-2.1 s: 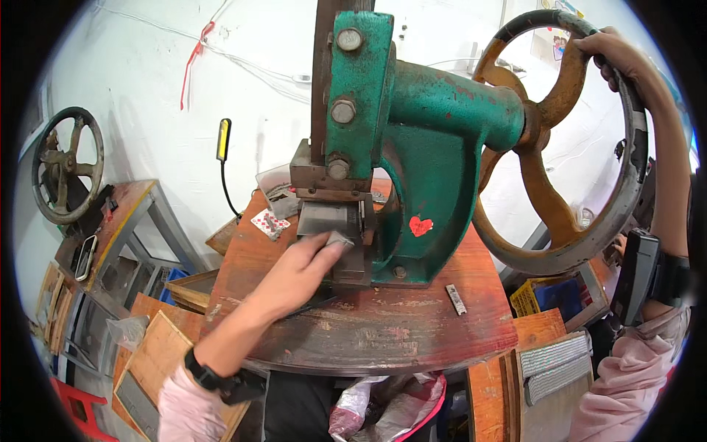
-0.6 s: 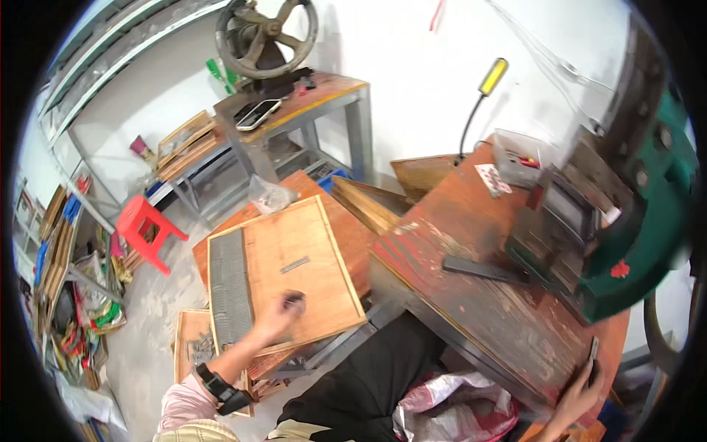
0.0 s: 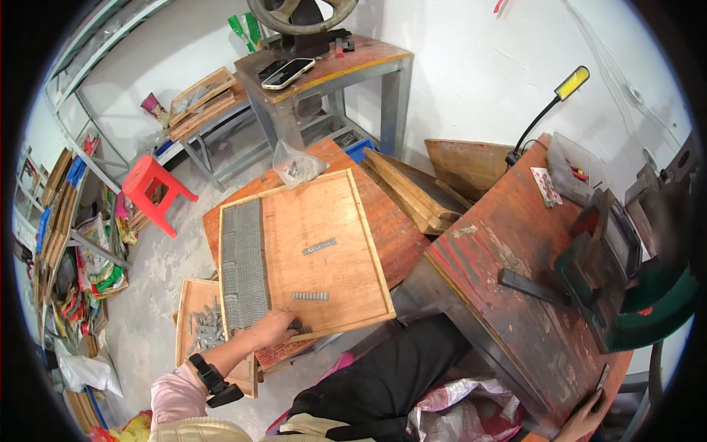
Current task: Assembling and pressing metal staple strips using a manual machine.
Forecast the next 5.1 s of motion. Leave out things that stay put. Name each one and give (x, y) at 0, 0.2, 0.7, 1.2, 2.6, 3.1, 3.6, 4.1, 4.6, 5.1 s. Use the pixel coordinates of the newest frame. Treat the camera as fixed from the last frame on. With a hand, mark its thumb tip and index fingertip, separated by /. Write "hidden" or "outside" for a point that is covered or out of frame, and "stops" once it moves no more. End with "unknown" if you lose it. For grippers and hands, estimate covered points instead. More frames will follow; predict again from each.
flat dark metal bar: (534, 288) (534, 288) (534, 288) (534, 288) (534, 288) (534, 288) (534, 288) (534, 288) (534, 288) (550, 276)
bundle of metal strips: hidden hidden hidden hidden (295, 296) (303, 287) (540, 337) (551, 345) (612, 234) (611, 231)
short metal link strip: (310, 296) (314, 296) (312, 271) (312, 230) (311, 236) stops
left hand: (297, 332)/(296, 319) (304, 317)/(305, 304) (309, 279)/(308, 270) (308, 237)/(308, 229) (292, 312)/(293, 285) (301, 302)/(299, 284) (516, 350)/(545, 314) (529, 348)/(564, 314) (600, 226)/(610, 157) (536, 270)/(550, 252)
right hand: (602, 386)/(606, 389) (602, 388)/(604, 390) (600, 392)/(602, 391) (603, 386)/(604, 389) (597, 389)/(597, 389) (591, 390)/(591, 391) (544, 378)/(584, 348) (544, 364)/(582, 330) (615, 250)/(648, 239) (620, 251)/(644, 236)

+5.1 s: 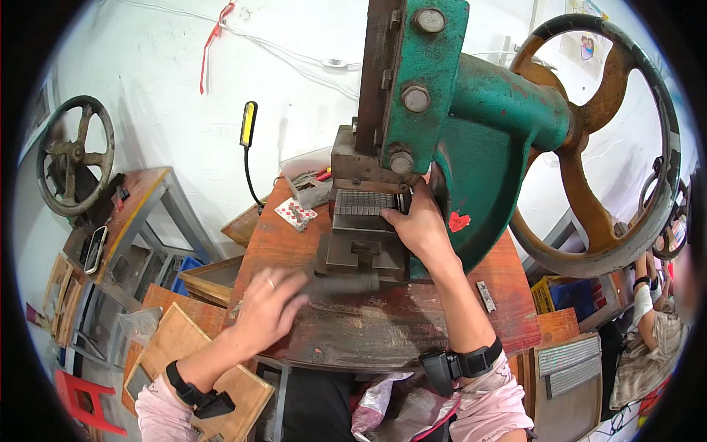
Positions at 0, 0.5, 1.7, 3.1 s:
flat dark metal bar: (331, 285) (355, 215) (341, 215) (342, 214)
left hand: (307, 296)/(306, 275) (349, 223)/(329, 197) (354, 217)/(344, 215) (360, 216)/(355, 217)
right hand: (388, 209)/(410, 173) (466, 284)/(475, 235) (559, 146)/(587, 132) (501, 52)/(506, 102)

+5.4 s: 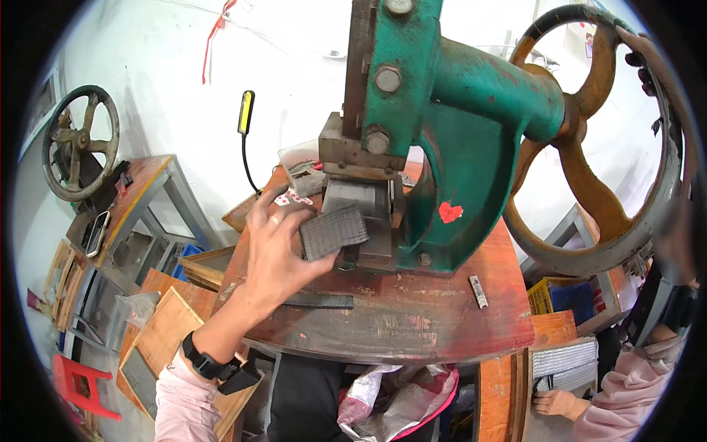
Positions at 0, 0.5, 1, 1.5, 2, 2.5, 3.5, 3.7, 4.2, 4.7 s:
bundle of metal strips: (334, 232) (399, 317) (391, 321) (399, 323) (414, 320) (411, 317) (406, 313) (407, 311) (405, 318) (403, 319)
left hand: (325, 250)/(308, 215) (386, 336)/(374, 304) (390, 341)/(378, 311) (395, 349)/(383, 311) (409, 332)/(396, 303) unknown

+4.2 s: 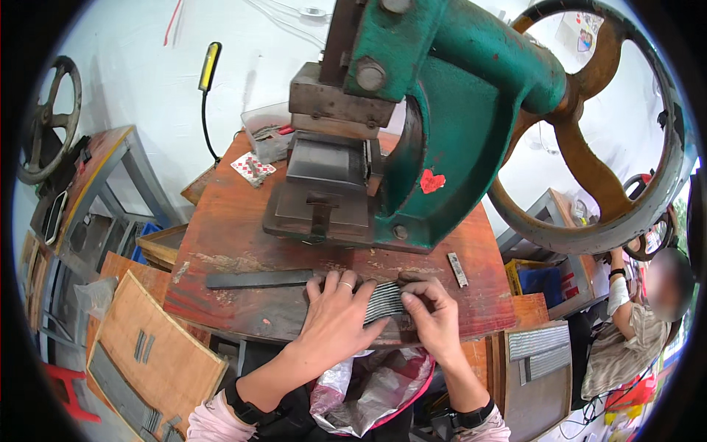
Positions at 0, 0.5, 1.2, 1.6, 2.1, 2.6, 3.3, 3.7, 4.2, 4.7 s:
right hand: (406, 297)/(405, 290) (400, 306)/(401, 297) (397, 324)/(392, 305) (404, 318)/(399, 303) (403, 307)/(399, 301) (414, 323)/(397, 305) (399, 316)/(411, 304) (398, 318)/(401, 303) (399, 317)/(404, 301) (405, 308)/(405, 294)

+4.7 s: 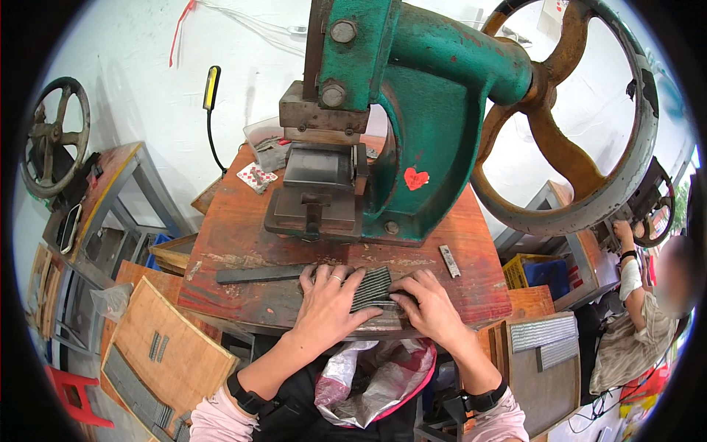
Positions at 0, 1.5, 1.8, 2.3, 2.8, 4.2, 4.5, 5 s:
flat dark metal bar: (265, 273) (265, 273) (265, 273) (265, 273) (309, 173) (306, 166) (301, 168) (297, 199)
bundle of metal strips: (371, 288) (369, 287) (317, 168) (326, 158) (319, 155) stops
left hand: (378, 313)/(360, 270) (348, 308)/(355, 266) (309, 183)/(270, 124) (266, 254)/(258, 225) (296, 181)/(283, 162) (309, 167)/(268, 162) (307, 171)/(260, 165) (277, 218)/(262, 194)
right hand: (397, 298)/(396, 285) (383, 306)/(387, 264) (335, 186)/(378, 143) (346, 167)/(377, 132) (359, 179)/(384, 144) (615, 111)/(623, 125) (606, 165)/(608, 168) (604, 21)/(618, 43)

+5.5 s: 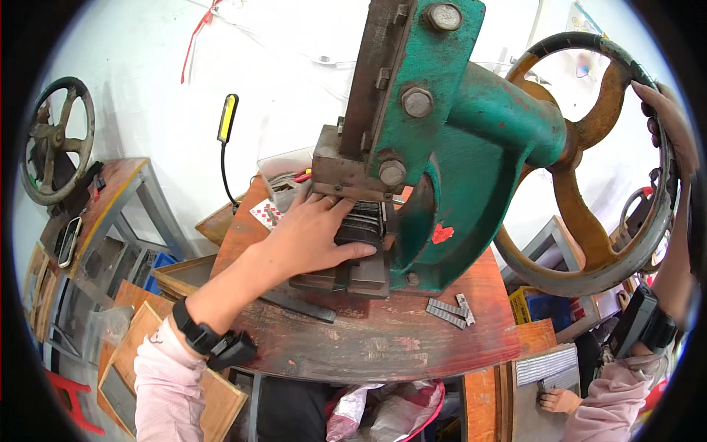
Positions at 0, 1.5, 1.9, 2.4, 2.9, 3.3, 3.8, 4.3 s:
bundle of metal strips: (360, 223) (309, 382) (330, 415) (366, 433) hidden hidden hidden hidden
short metal link strip: (445, 317) (445, 317) (445, 317) (440, 312) (452, 330) (451, 333) (414, 391) (394, 407)
short metal link strip: (449, 308) (449, 308) (449, 308) (449, 308) (445, 305) (447, 324) stops
left hand: (361, 246)/(350, 198) (289, 349)/(325, 324) (317, 384)/(350, 389) (365, 418)/(370, 420) (442, 330)/(441, 316) (444, 346)/(442, 322) (409, 391)/(404, 371) (386, 407)/(385, 385)
right hand: (632, 84)/(642, 107) (625, 63)/(634, 82) (581, 263)/(596, 250) (460, 315)/(466, 308) (462, 315)/(471, 303) (455, 333)/(461, 329) (434, 387)/(434, 376) (403, 416)/(403, 399)

